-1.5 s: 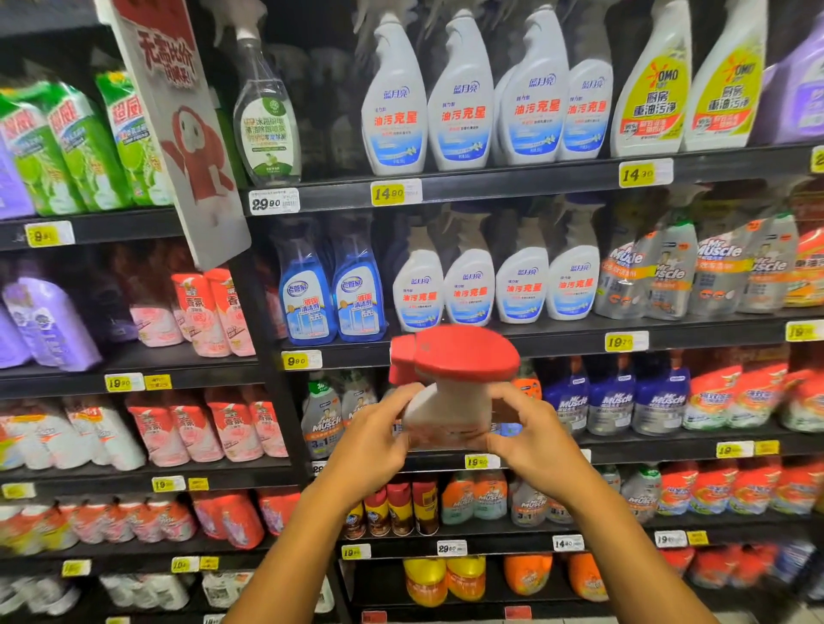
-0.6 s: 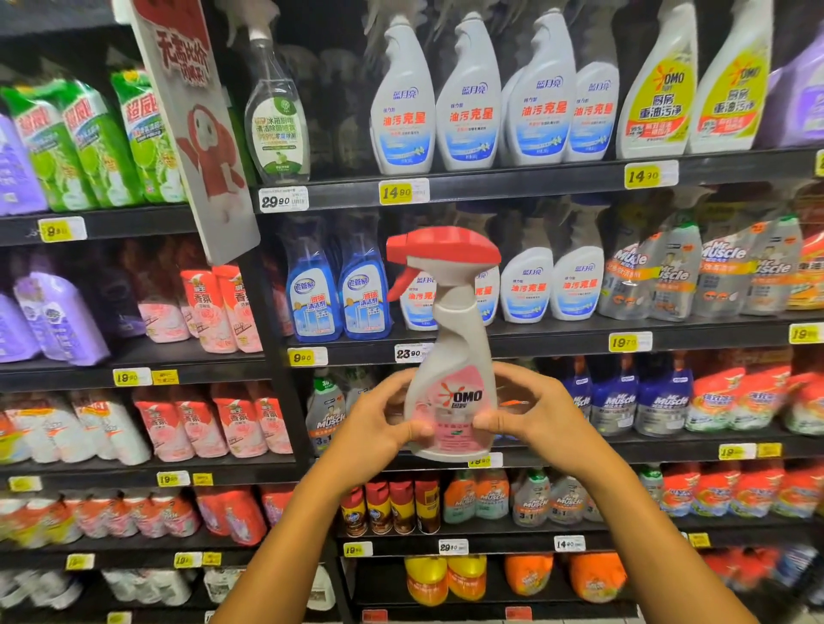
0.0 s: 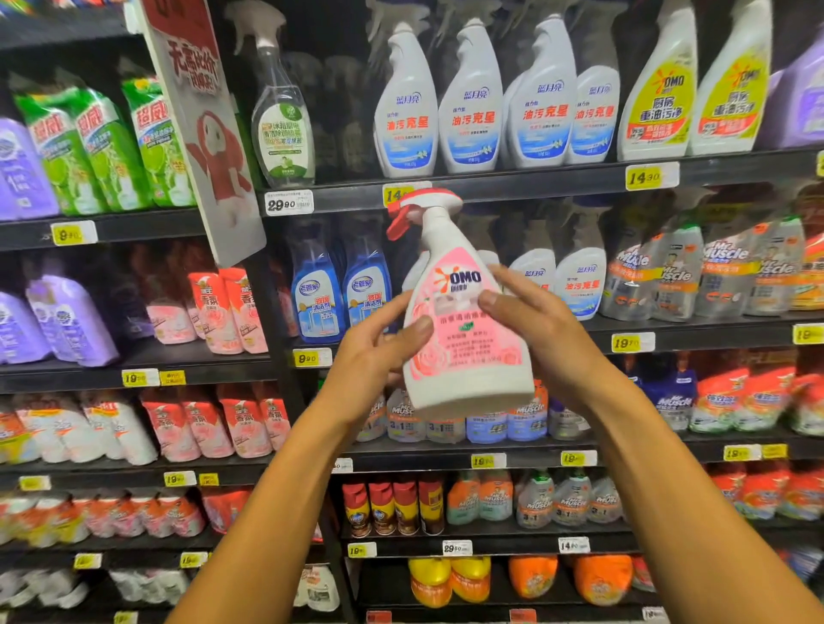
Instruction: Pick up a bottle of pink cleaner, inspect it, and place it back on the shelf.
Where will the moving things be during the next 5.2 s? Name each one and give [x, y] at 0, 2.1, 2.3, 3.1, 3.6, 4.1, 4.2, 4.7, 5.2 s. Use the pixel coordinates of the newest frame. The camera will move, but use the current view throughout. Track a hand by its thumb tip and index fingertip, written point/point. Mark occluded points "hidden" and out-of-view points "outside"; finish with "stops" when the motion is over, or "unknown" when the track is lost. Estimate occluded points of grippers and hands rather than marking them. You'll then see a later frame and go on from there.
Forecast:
pink-label OMO spray bottle with red trigger: [460, 322] [342, 344] [326, 328] [326, 285] [313, 182] outside outside outside outside
right hand: [480, 301]/[466, 282] [359, 266]/[343, 276] [360, 267]/[342, 264] [343, 268]/[336, 257] [327, 157]/[336, 155] outside outside outside outside

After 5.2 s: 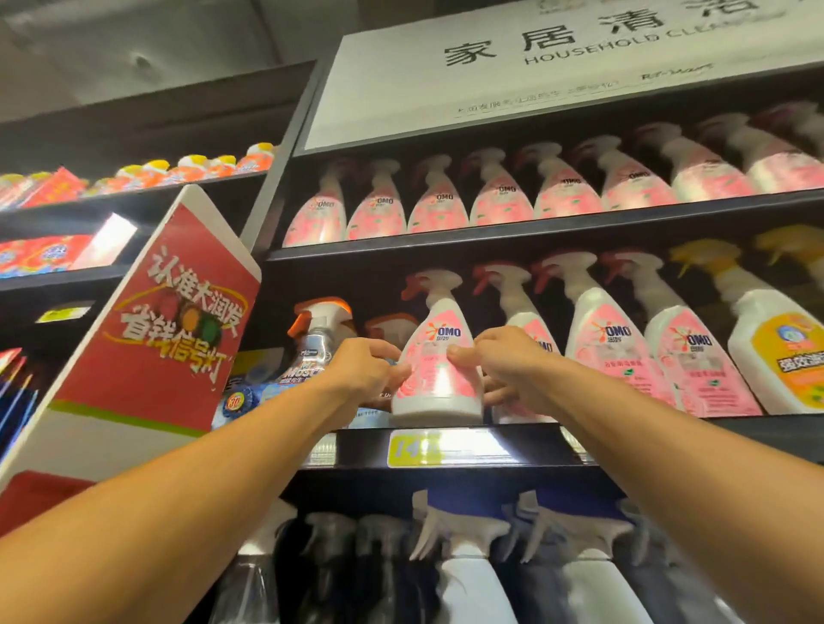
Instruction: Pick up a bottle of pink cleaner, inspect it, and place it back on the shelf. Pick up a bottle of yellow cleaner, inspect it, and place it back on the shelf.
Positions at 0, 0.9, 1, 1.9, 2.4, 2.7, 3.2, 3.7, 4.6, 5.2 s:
yellow-label spray bottle with yellow trigger: [776, 340] [776, 340] [776, 340] [776, 340] [776, 340] [776, 340] [776, 340] [777, 338] outside hidden
left hand: [407, 366]/[409, 363] [409, 383]/[405, 366] [408, 384]/[406, 368] [425, 389]/[443, 367] [686, 383]/[705, 375] [769, 339]/[776, 324] [813, 345]/[790, 340] [803, 334]/[773, 326] outside unknown
right hand: [445, 354]/[453, 360] [442, 362]/[458, 363] [442, 361]/[457, 364] [593, 375]/[579, 361] outside outside outside outside outside unknown

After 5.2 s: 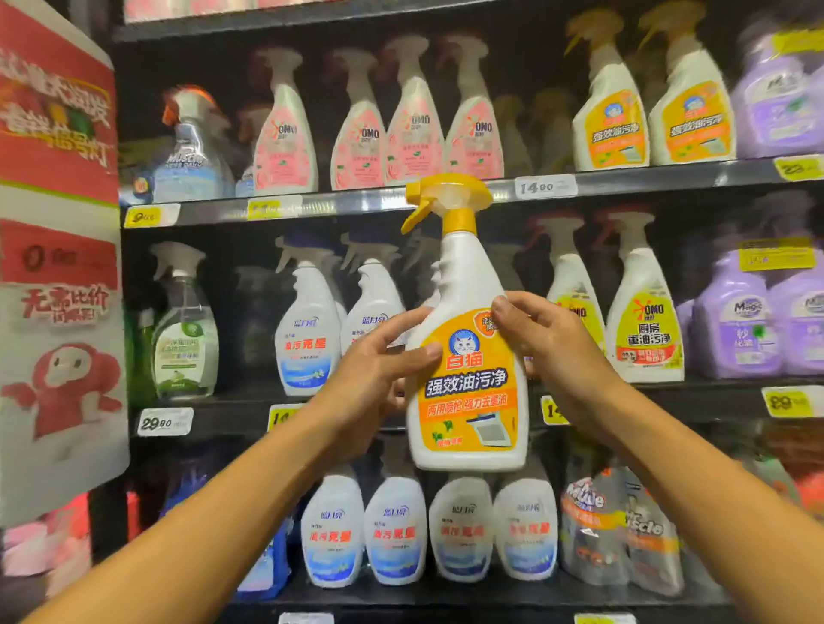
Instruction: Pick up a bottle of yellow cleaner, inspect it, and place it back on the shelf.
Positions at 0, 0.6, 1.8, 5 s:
yellow-label spray bottle with yellow trigger: [466, 351] [377, 621] outside outside
left hand: [439, 352]/[440, 314] outside/[343, 571] outside unknown
right hand: [492, 299]/[474, 305] [410, 545]/[381, 562] outside outside

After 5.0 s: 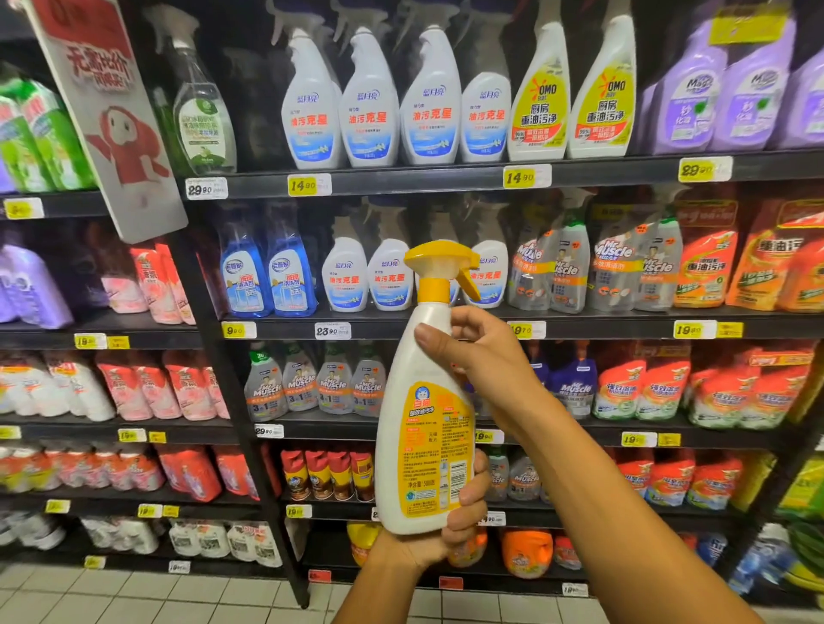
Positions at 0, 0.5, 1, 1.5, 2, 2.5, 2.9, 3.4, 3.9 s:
yellow-label spray bottle with yellow trigger: [427, 414] [456, 406] [454, 389] [447, 407] [458, 390] [480, 394] [473, 392] [482, 380] [480, 373]
right hand: [418, 333]/[428, 323] [473, 319]/[447, 319] [443, 408]/[438, 355] [431, 429]/[422, 377] [442, 416]/[435, 358] [470, 332]/[460, 312] [465, 284]/[452, 306] [467, 282]/[451, 318] [468, 287]/[441, 321]

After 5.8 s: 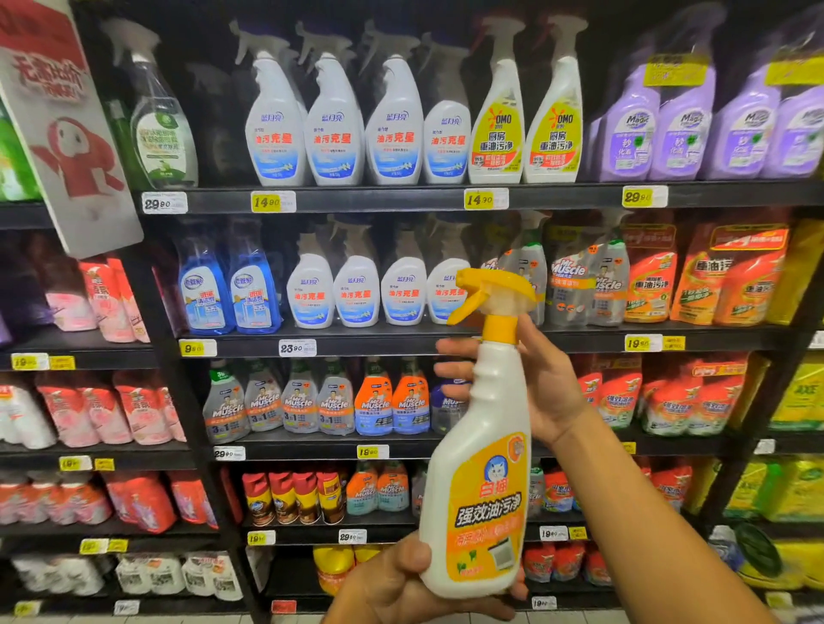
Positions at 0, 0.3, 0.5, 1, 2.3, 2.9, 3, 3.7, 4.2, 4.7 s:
yellow-label spray bottle with yellow trigger: [482, 466] [462, 454] [459, 451] [460, 428] [456, 409] [433, 407] [425, 401] [431, 408] [461, 402] [468, 424]
right hand: [511, 316]/[443, 335] [485, 301]/[436, 356] [479, 302]/[467, 353] [444, 326]/[451, 332] [446, 326]/[446, 344] [429, 392]/[431, 357] [424, 413]/[420, 365] [417, 422]/[409, 380] [471, 324]/[451, 325] [492, 374]/[476, 365]

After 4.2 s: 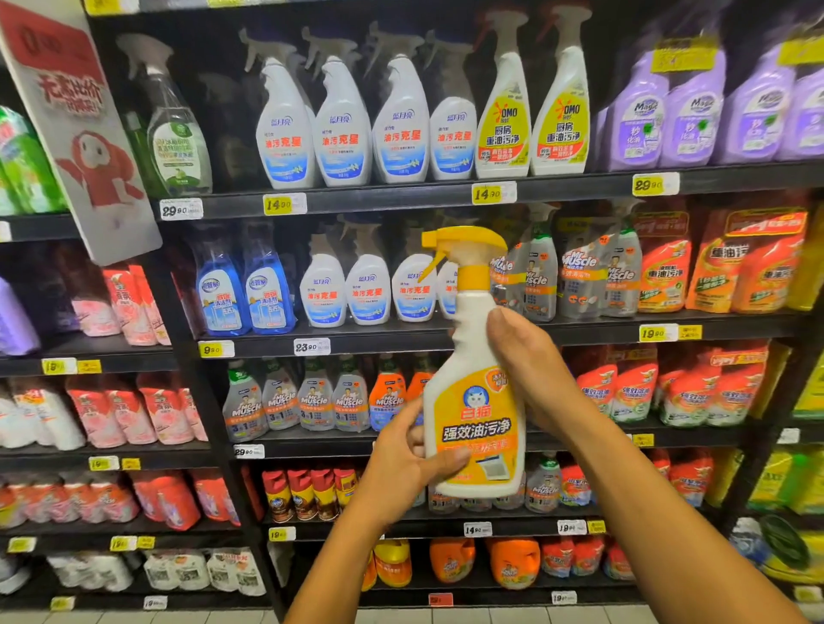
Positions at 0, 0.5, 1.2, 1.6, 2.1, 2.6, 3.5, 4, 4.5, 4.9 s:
yellow-label spray bottle with yellow trigger: [474, 392] [482, 414] [481, 419] [473, 425] [465, 410] [422, 332] [449, 80] outside outside outside
left hand: [473, 457]/[449, 399] [454, 405]/[462, 407] [447, 387]/[454, 395] [445, 450]/[456, 439] [476, 431]/[458, 397] [403, 386]/[405, 343] [434, 107]/[435, 91] outside outside outside
right hand: [481, 314]/[462, 317] [504, 365]/[488, 356] [494, 383]/[476, 394] [491, 387]/[482, 375] [484, 380]/[461, 383] [456, 305]/[442, 294] [475, 81]/[468, 64] outside outside outside

